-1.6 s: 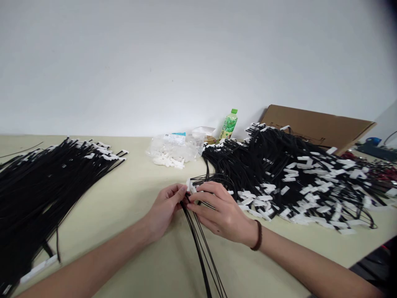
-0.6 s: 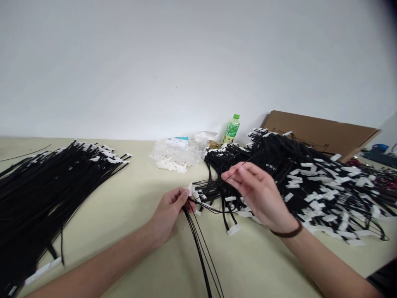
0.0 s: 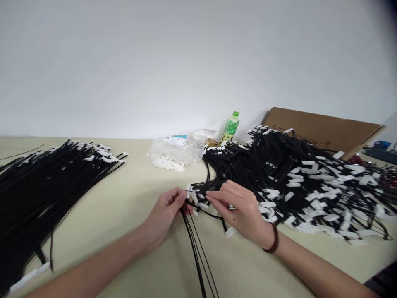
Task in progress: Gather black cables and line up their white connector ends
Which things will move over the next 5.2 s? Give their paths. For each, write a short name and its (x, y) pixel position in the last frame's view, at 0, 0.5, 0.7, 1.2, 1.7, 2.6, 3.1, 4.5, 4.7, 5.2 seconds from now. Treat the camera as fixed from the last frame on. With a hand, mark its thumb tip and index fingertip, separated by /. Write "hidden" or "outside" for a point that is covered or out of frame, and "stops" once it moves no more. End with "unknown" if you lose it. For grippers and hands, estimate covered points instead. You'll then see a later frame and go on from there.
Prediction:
left hand: (189, 191)/(189, 202) (188, 191)/(189, 203) (190, 192)/(190, 204) (193, 195)/(192, 209) (194, 195)/(192, 209) (195, 197)/(193, 211) (194, 196)/(193, 211) (190, 194)/(189, 205) stops
right hand: (213, 198)/(207, 197) (217, 196)/(214, 199) (215, 195)/(211, 196) (210, 207)/(204, 207) (212, 201)/(207, 201) (209, 205)/(204, 208) (209, 204)/(204, 207) (213, 200)/(207, 198) (213, 195)/(206, 193) (209, 200)/(202, 196)

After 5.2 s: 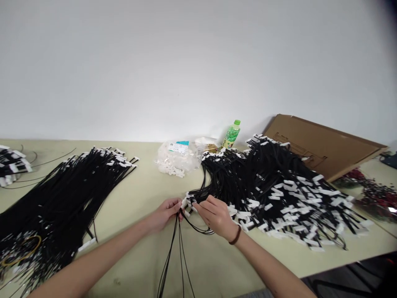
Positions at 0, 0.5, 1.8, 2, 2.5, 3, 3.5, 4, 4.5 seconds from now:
right hand: (198, 209)/(193, 206) (200, 209)/(194, 204) (200, 210)/(194, 208) (200, 210)/(194, 208) (199, 211)/(195, 209) (199, 211)/(195, 210) (198, 210)/(196, 212) (198, 208)/(197, 213) (198, 209)/(198, 215)

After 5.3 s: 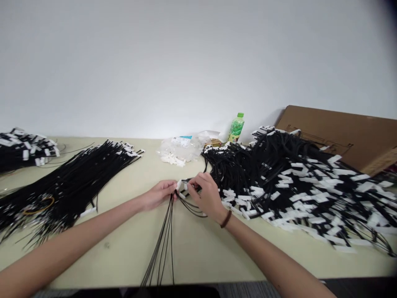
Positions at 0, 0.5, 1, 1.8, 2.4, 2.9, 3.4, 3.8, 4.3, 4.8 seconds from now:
bunch of black cables with white connectors: (174, 198) (175, 202) (176, 199) (179, 200) (176, 197) (177, 203) (177, 207) stops
left hand: (179, 185)/(178, 191) (179, 189)/(180, 192) (179, 187)/(179, 191) (181, 188)/(180, 195) (178, 187)/(179, 194) (179, 191)/(178, 198) (180, 194)/(180, 200) stops

